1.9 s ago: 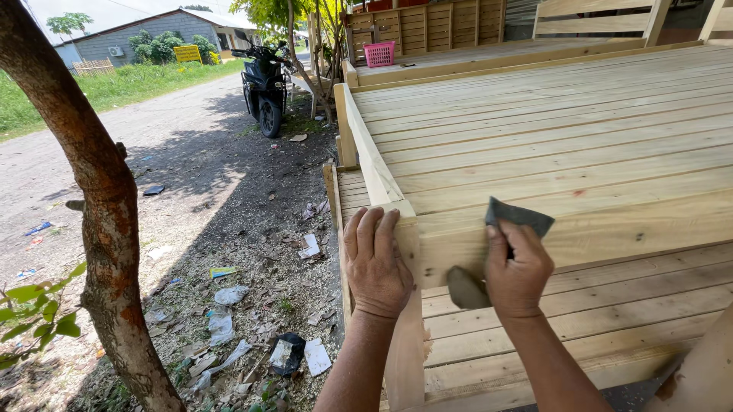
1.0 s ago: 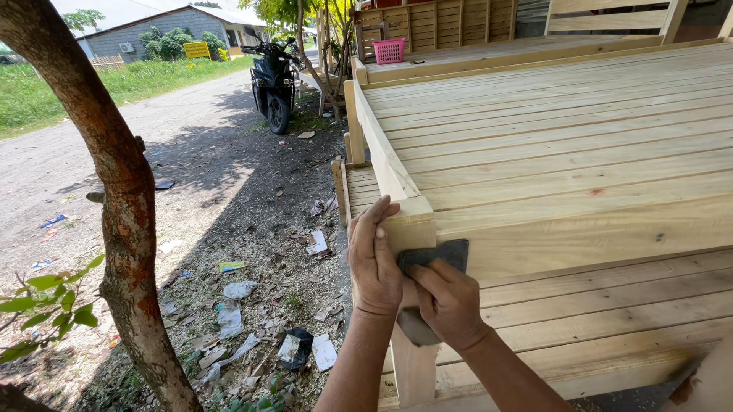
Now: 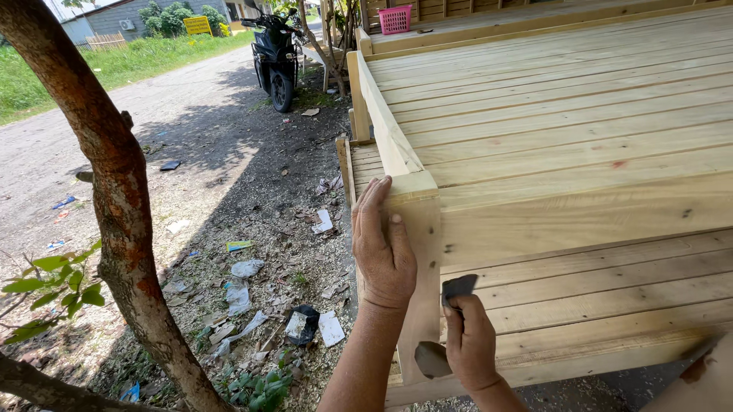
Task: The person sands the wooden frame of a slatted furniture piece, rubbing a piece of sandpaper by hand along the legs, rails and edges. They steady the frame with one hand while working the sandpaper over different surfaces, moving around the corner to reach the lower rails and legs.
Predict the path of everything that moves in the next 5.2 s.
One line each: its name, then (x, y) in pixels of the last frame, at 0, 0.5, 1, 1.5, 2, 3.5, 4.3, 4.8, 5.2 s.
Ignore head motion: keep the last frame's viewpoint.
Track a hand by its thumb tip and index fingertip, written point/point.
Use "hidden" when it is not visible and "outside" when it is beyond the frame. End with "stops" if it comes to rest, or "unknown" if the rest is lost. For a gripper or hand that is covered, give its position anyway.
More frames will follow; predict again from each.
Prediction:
dark gray sandpaper sheet: (456, 293) (469, 249) (472, 244) (473, 212) (467, 278) (466, 347) (525, 305) (531, 306) (533, 298)
left hand: (390, 214)/(384, 181) (406, 213)/(406, 188) (406, 217)/(406, 191) (409, 219)/(408, 195) (412, 224)/(409, 199) (416, 223)/(414, 197) (552, 386)/(519, 316) (516, 343)/(517, 312) (582, 391)/(510, 307)
right hand: (452, 301)/(452, 299) (450, 261)/(450, 252) (457, 260)/(453, 250) (461, 228)/(454, 219) (456, 290)/(452, 283) (463, 319)/(459, 335) (547, 295)/(519, 297) (543, 347)/(537, 319) (561, 327)/(521, 300)

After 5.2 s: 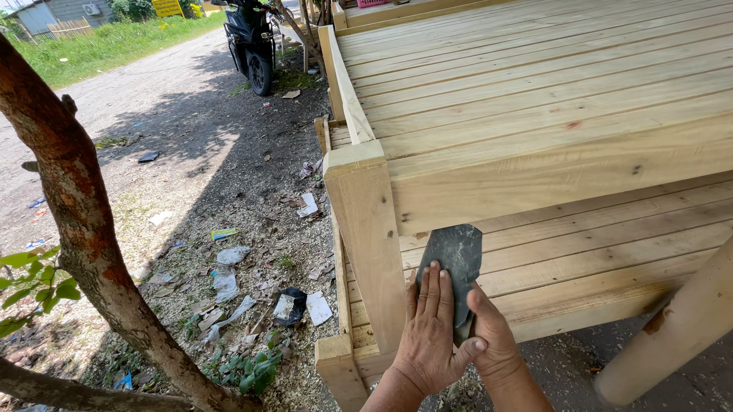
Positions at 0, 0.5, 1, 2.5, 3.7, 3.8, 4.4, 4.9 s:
dark gray sandpaper sheet: (456, 265) (410, 240) (412, 307) (399, 304) (401, 292) (403, 313) (408, 323) (405, 314)
left hand: (487, 342)/(438, 274) (418, 284)/(411, 238) (397, 225)/(399, 194) (377, 228)/(384, 200) (379, 238)/(386, 206) stops
right hand: (478, 289)/(451, 269) (406, 275)/(395, 261) (404, 298)/(395, 306) (399, 295)/(392, 313) (392, 275)/(385, 295) (398, 296)/(385, 300) (384, 294)/(377, 306) (396, 282)/(384, 292)

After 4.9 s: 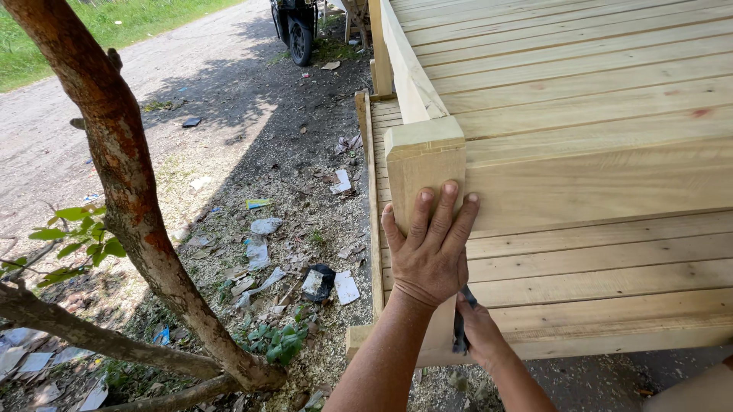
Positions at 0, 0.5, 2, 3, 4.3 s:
dark gray sandpaper sheet: (462, 318) (463, 324) (438, 292) (387, 251) (408, 308)
left hand: (456, 228)/(472, 192) (453, 256)/(474, 224) (416, 278)/(423, 288) (373, 260)/(373, 258) (453, 331)/(421, 288)
right hand: (452, 280)/(437, 289) (462, 306)/(445, 314) (471, 280)/(504, 223) (459, 233)/(470, 219) (480, 173)/(472, 155)

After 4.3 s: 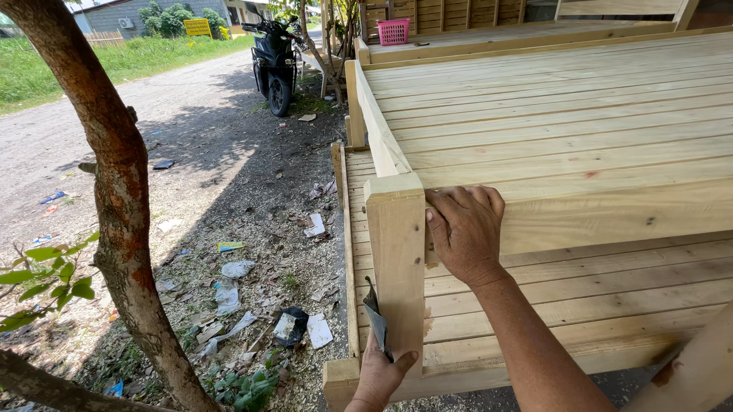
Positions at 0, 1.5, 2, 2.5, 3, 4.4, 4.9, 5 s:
dark gray sandpaper sheet: (377, 320) (371, 268) (423, 197) (444, 189) (444, 192) (448, 202) stops
left hand: (414, 338)/(388, 304) (384, 287)/(384, 264) (418, 240)/(411, 188) (428, 220)/(439, 170) (417, 213)/(440, 175) (420, 214)/(444, 179) (438, 216)/(448, 183) (437, 220)/(447, 184)
right hand: (428, 206)/(423, 194) (430, 207)/(428, 195) (457, 212)/(446, 197) (459, 208)/(451, 200) (463, 225)/(459, 212) (444, 228)/(456, 211) (443, 220)/(456, 206) (440, 232)/(458, 211)

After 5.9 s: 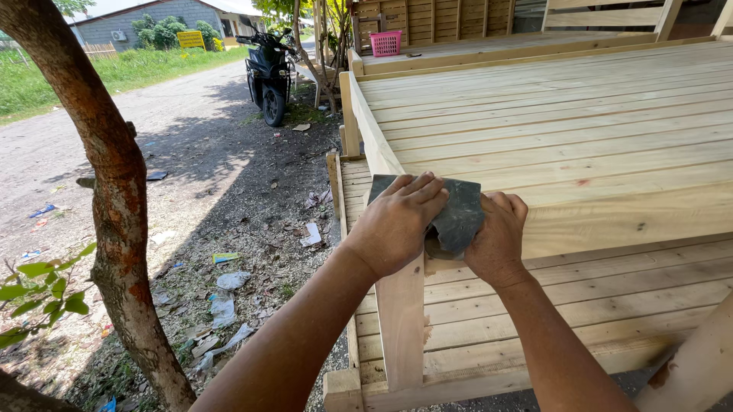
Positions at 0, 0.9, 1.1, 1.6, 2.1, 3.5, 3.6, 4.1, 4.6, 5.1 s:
dark gray sandpaper sheet: (449, 208) (421, 219) (445, 210) (449, 206) (447, 211) (456, 197) (449, 200) (436, 202) (426, 208) (426, 212)
left hand: (419, 223)/(442, 190) (391, 235)/(423, 200) (415, 237)/(442, 197) (418, 231)/(448, 189) (418, 234)/(448, 199) (433, 210)/(446, 184) (425, 216)/(442, 186) (417, 206)/(433, 178) (401, 215)/(422, 191) (402, 219)/(424, 191)
right hand: (448, 223)/(449, 213) (481, 177)/(480, 192) (487, 181)/(485, 193) (489, 187)/(491, 193) (488, 191)/(489, 200) (491, 186)/(490, 198) stops

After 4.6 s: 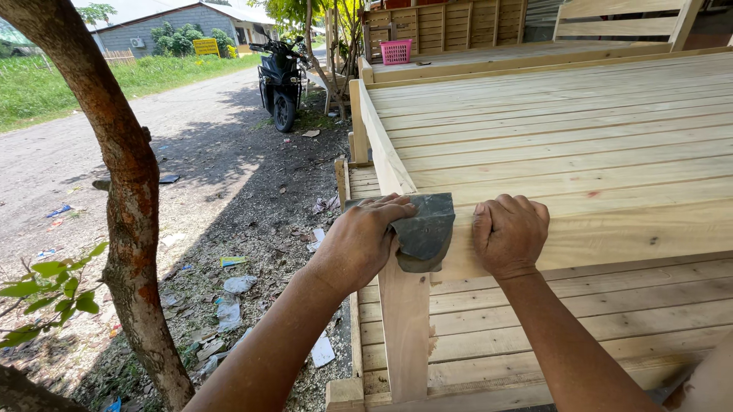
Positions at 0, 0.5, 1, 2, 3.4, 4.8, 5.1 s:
dark gray sandpaper sheet: (417, 224) (416, 228) (406, 238) (402, 243) (412, 311) (409, 232) (424, 212)
left hand: (392, 230)/(414, 208) (393, 234)/(415, 208) (381, 254)/(404, 219) (379, 259)/(403, 225) (392, 326)/(418, 300) (386, 247)/(401, 213) (402, 221)/(415, 192)

